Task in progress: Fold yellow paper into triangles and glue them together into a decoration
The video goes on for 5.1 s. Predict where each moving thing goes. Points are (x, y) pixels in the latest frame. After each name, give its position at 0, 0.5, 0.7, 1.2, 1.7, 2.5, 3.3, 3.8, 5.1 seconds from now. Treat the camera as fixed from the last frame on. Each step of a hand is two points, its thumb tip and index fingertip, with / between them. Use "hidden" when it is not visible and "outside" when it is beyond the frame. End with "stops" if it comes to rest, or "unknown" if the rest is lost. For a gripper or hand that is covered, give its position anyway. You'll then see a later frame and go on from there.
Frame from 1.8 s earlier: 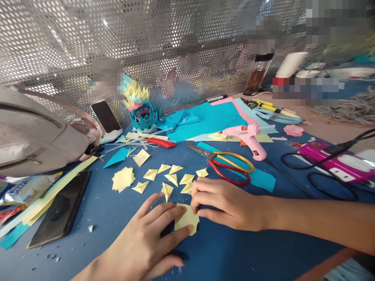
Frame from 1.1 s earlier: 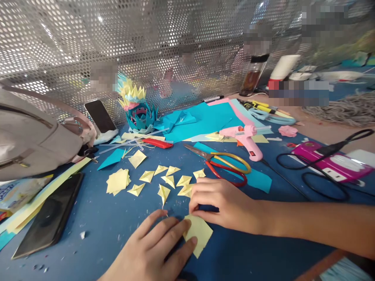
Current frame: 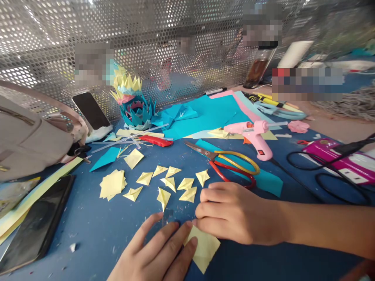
yellow paper square: (202, 247) (201, 243) (200, 245) (199, 248) (199, 246) (201, 246) (201, 247) (201, 245) (199, 239)
left hand: (184, 262)/(193, 242) outside/(195, 241) outside/(194, 242) outside/(194, 242) outside/(195, 242) outside/(196, 243) outside/(194, 243) outside/(195, 243) outside/(193, 231)
right hand: (204, 221)/(206, 226) (195, 229)/(199, 219) (195, 224)/(201, 223) (203, 233)/(215, 234) (202, 247)/(203, 229) (196, 218)/(202, 225) (201, 218)/(206, 227) (212, 228)/(216, 227) (204, 224)/(202, 226)

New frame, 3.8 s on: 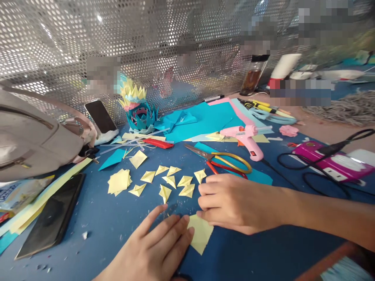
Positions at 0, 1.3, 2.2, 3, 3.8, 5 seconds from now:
yellow paper square: (198, 233) (196, 227) (195, 233) (197, 234) (191, 239) (191, 240)
left hand: outside/(193, 232) outside/(191, 221) outside/(193, 220) outside/(193, 232) (191, 278)/(196, 240) (196, 280)/(200, 241)
right hand: (207, 217)/(212, 218) (201, 215)/(199, 216) (193, 211)/(200, 215) (198, 211)/(201, 216) (198, 229)/(200, 233) (195, 239)/(200, 233)

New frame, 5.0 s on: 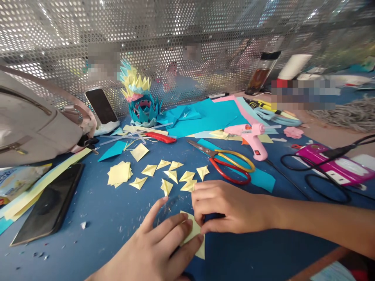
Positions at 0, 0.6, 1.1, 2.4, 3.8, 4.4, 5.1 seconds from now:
yellow paper square: (193, 235) (193, 234) (193, 236) (199, 247) (198, 241) (199, 243) (197, 248)
left hand: (197, 274)/(201, 236) (194, 275)/(198, 238) outside/(197, 233) (202, 228)/(197, 230) (189, 229)/(196, 222) (189, 235)/(199, 226) (187, 249)/(204, 235)
right hand: (198, 234)/(202, 228) (201, 231)/(203, 223) (201, 219)/(203, 220) (223, 259)/(209, 245) (214, 236)/(206, 231) (215, 237)/(218, 240) (214, 255)/(222, 251)

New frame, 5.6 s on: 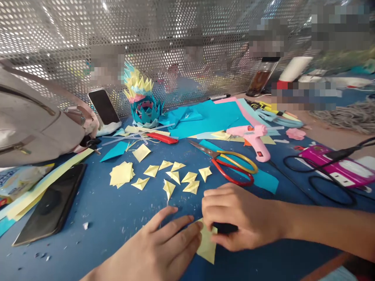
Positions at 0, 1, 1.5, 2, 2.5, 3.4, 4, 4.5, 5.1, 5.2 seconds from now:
yellow paper square: (205, 241) (207, 232) (207, 234) (207, 233) (207, 234) (208, 230) stops
left hand: (187, 259)/(201, 236) (188, 245)/(197, 229) (190, 244)/(197, 227) (188, 245)/(199, 227) (188, 248)/(199, 229) (196, 256)/(201, 230) (190, 255)/(198, 229) (192, 251)/(203, 232) outside/(220, 236) outside/(222, 235)
right hand: (208, 230)/(212, 228) (205, 207)/(208, 214) (208, 212)/(213, 219) (210, 219)/(210, 220) (210, 221)/(218, 221) (203, 210)/(208, 217) (212, 214)/(229, 220) (217, 230)/(216, 219) (221, 234)/(221, 226) (216, 231)/(218, 222)

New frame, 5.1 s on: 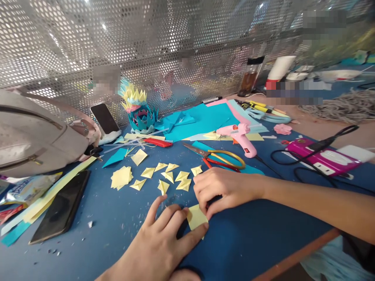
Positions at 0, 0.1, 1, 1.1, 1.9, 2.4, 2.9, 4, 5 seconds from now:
yellow paper square: (197, 219) (197, 220) (197, 220) (196, 219) (196, 219) (195, 219) (196, 218) (200, 225) (190, 239)
left hand: outside/(207, 225) outside/(209, 224) (207, 275)/(207, 223) (205, 271)/(207, 223) (206, 270)/(207, 221) (207, 265)/(206, 217) (205, 262)/(207, 220) (194, 236)/(193, 236) outside/(205, 256)
right hand: (205, 222)/(208, 216) (202, 220)/(206, 214) (201, 211)/(204, 210) (201, 207)/(203, 210) (202, 209)/(209, 209) (198, 211)/(203, 211) (209, 207)/(200, 207) (193, 203)/(195, 202) (192, 230)/(187, 216)

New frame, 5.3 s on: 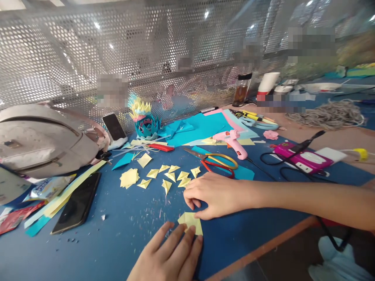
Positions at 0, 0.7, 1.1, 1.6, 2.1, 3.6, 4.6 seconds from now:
yellow paper square: (190, 224) (194, 224) (194, 224) (184, 217) stops
left hand: (204, 276)/(202, 237) (195, 275)/(192, 229) (195, 265)/(192, 230) (178, 206)/(180, 211) (176, 204)/(182, 204) (175, 202)/(175, 205) (176, 211)/(179, 217)
right hand: (197, 213)/(197, 209) (199, 212)/(201, 212) (198, 215)/(200, 212) (192, 220)/(190, 217) (190, 214)/(189, 213) (187, 209)/(191, 208) (191, 216)/(187, 207)

